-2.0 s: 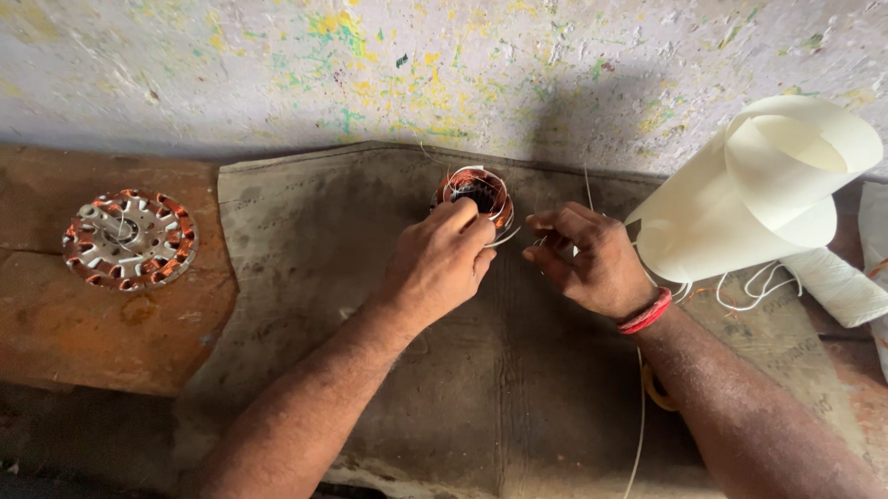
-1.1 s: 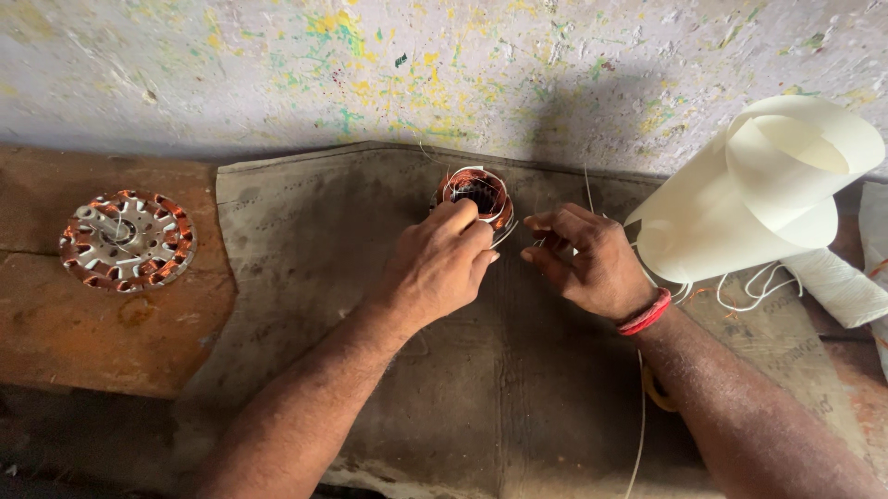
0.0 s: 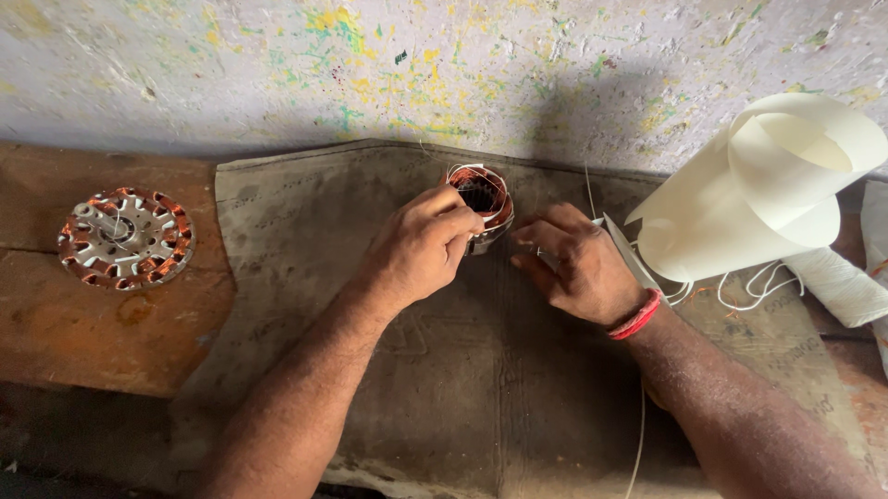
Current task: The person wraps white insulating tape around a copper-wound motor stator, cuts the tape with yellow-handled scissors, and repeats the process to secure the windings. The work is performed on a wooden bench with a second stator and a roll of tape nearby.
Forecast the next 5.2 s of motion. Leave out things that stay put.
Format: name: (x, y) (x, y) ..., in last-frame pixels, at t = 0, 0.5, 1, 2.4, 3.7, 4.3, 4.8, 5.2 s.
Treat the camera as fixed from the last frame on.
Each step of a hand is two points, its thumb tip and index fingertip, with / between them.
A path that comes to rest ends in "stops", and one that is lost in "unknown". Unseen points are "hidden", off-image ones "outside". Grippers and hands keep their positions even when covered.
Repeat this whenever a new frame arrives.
left hand: (469, 230)/(475, 226) (459, 232)/(471, 229) (401, 176)/(405, 164) (421, 166)/(421, 149) (419, 229)/(434, 227) (414, 214)/(423, 178) (382, 175)/(385, 168) (427, 238)/(428, 236)
right hand: (518, 262)/(514, 236) (521, 263)/(506, 222) (526, 256)/(527, 240) (536, 281)/(511, 268) (544, 252)/(520, 208) (561, 255)/(541, 177) (583, 222)/(572, 166) (566, 223)/(568, 189)

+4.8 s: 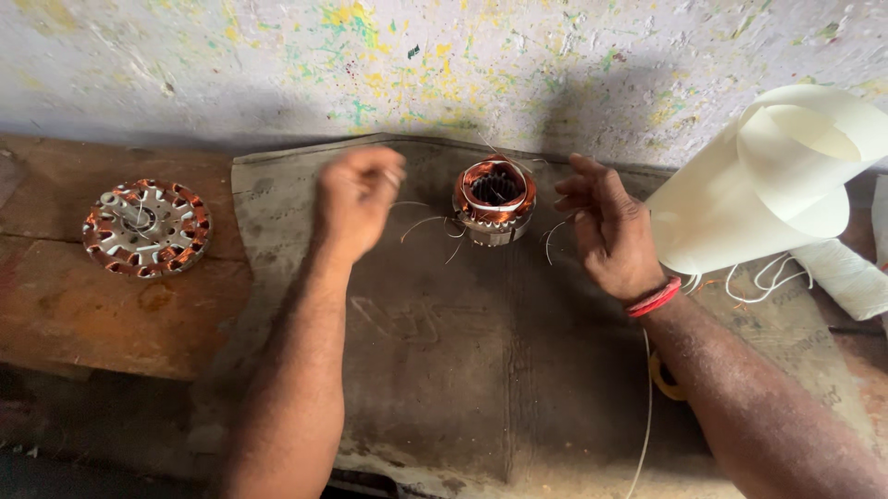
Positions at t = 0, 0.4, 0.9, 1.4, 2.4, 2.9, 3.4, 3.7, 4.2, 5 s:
yellow-handled scissors: (663, 363) (663, 363) (663, 363) (663, 363) (663, 363) (663, 363) (663, 363) (663, 363) (663, 363) (689, 318)
long white insulating sleeve: (651, 405) (651, 405) (651, 405) (651, 405) (651, 405) (651, 405) (651, 405) (657, 420) (528, 482) outside
left hand: (394, 169)/(397, 162) (437, 230)/(438, 229) (440, 230)/(444, 227) (466, 266)/(454, 248) (520, 319)/(495, 333) (487, 261)/(496, 250) (474, 248)/(480, 251) (468, 247)/(478, 248) (450, 235)/(485, 218) (426, 185)/(435, 172)
right hand: (591, 215)/(579, 160) (574, 214)/(575, 181) (519, 263)/(516, 245) (515, 266)/(511, 242) (508, 301)/(491, 251) (532, 280)/(513, 258) (485, 454)/(478, 416) outside/(389, 490) (483, 357)/(470, 344) (677, 364)/(701, 345)

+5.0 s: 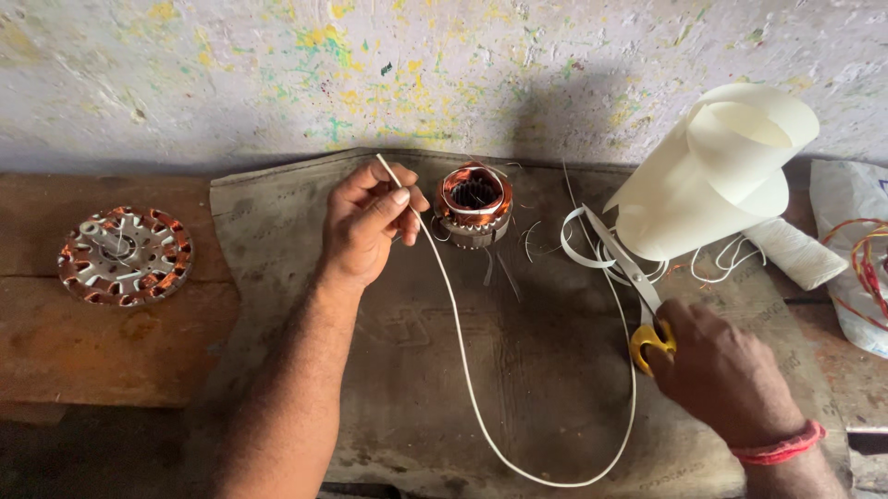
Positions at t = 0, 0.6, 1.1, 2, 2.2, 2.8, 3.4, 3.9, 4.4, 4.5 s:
yellow-handled scissors: (649, 298) (674, 306) (469, 379) (443, 325) (443, 331) (650, 290) (636, 343) stops
long white insulating sleeve: (541, 481) (544, 457) (619, 438) (621, 428) (542, 465) (542, 465) (542, 465) (542, 465) (543, 463) (545, 455)
short white sleeve piece: hidden hidden hidden hidden (357, 181) (439, 215) (484, 267) (529, 210) (533, 209) (528, 216)
left hand: (401, 194)/(408, 182) (398, 189)/(402, 181) (404, 204)/(401, 189) (394, 206)/(393, 195) (364, 187)/(368, 181) (432, 240)/(430, 225) (460, 277)/(460, 269) (438, 283)/(467, 256) (417, 274)/(420, 265) (403, 254)/(397, 240)
right hand: (643, 341)/(662, 322) (710, 378)/(704, 312) (517, 443)/(468, 365) (472, 382)/(438, 318) (471, 390)/(436, 325) (632, 337)/(664, 323) (491, 285)/(478, 252) (545, 205)/(546, 199) (542, 212)/(545, 206) (532, 217)/(536, 211)

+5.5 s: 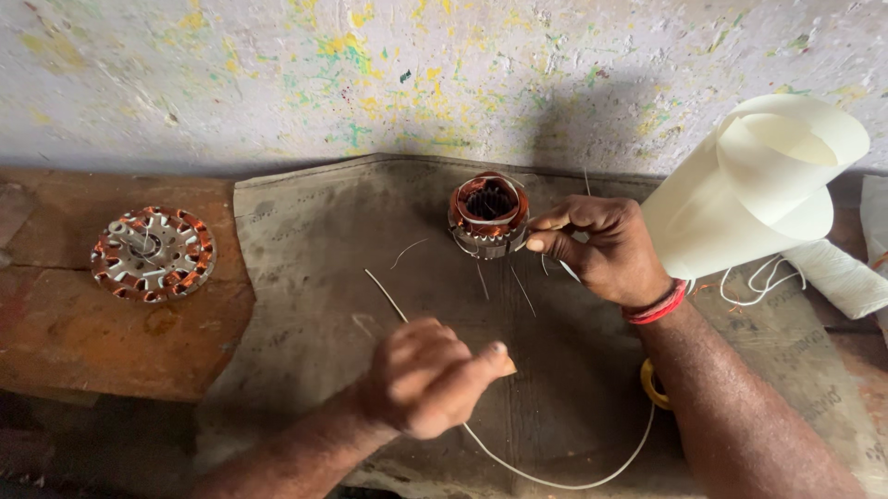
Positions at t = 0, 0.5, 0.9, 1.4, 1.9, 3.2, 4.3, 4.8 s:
short white sleeve piece: (536, 238) (536, 243) (537, 241) (538, 224) (539, 224) (540, 226) (523, 239) (511, 241)
left hand: (495, 354)/(496, 343) (473, 265)/(484, 234) (450, 143)/(451, 147) (475, 268)/(483, 246) (503, 254)/(498, 242) (497, 251)/(489, 244) (504, 254)/(501, 227) (487, 246)/(489, 213)
right hand: (534, 245)/(534, 235) (537, 247)/(535, 237) (536, 243)/(536, 233) (547, 228)/(540, 221) (541, 231)/(540, 221) (544, 233)/(546, 214) (515, 251)/(518, 226) (511, 250)/(515, 207)

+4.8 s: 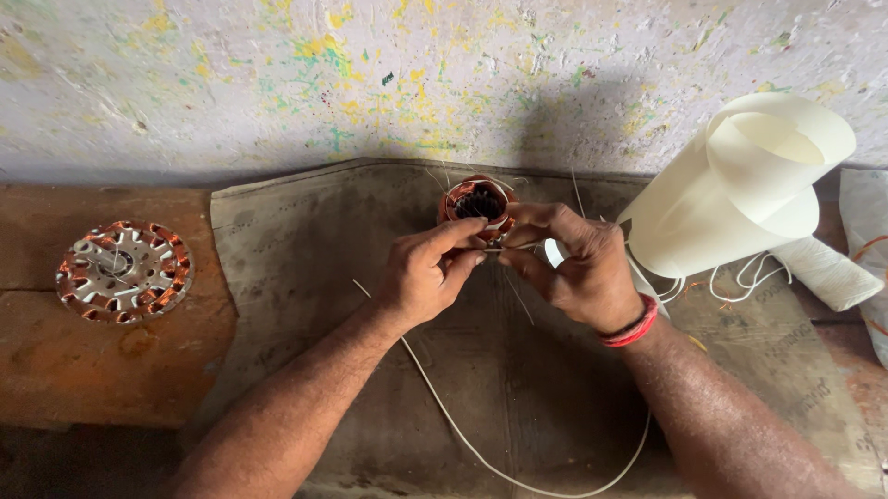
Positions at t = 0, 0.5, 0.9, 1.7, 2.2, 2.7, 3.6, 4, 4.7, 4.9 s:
left hand: (479, 254)/(481, 220) (471, 255)/(480, 213) (480, 256)/(488, 212) (474, 252)/(486, 204) (477, 250)/(484, 206) (496, 271)/(492, 257) (492, 252)/(491, 240) (503, 257)/(502, 243) stops
right hand: (505, 258)/(509, 214) (508, 258)/(513, 205) (499, 263)/(498, 212) (495, 261)/(490, 206) (518, 260)/(520, 237) (502, 278)/(503, 271) (569, 208)/(573, 204) (538, 233)/(539, 219) (537, 274)/(530, 268) (544, 267)/(542, 264)

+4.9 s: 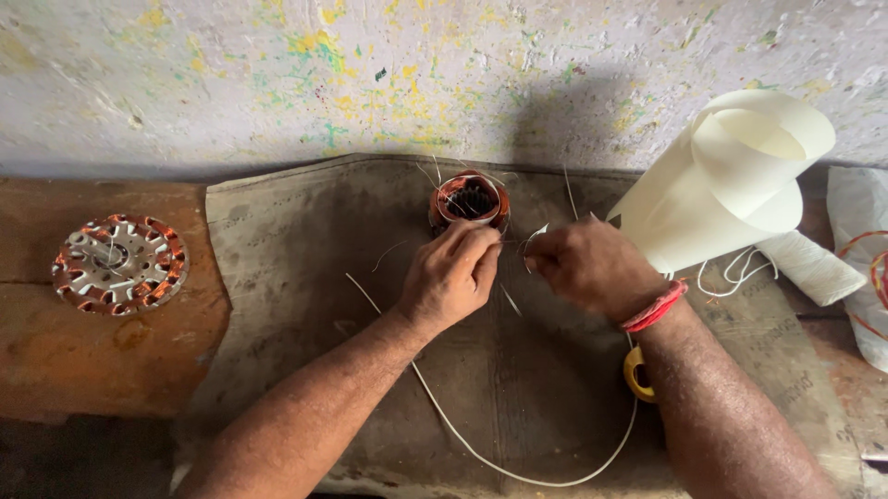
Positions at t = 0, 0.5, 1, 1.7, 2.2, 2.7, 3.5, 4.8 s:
left hand: (496, 246)/(493, 236) (493, 244)/(486, 236) (493, 243)/(488, 232) (476, 239)/(472, 234) (488, 242)/(489, 231) (496, 248)/(494, 238) stops
right hand: (537, 261)/(535, 259) (518, 244)/(532, 225) (519, 242)/(527, 227) (570, 185)/(579, 192) (507, 266)/(524, 243) (524, 260)/(526, 251) (516, 272)/(516, 264) (541, 258)/(507, 225)

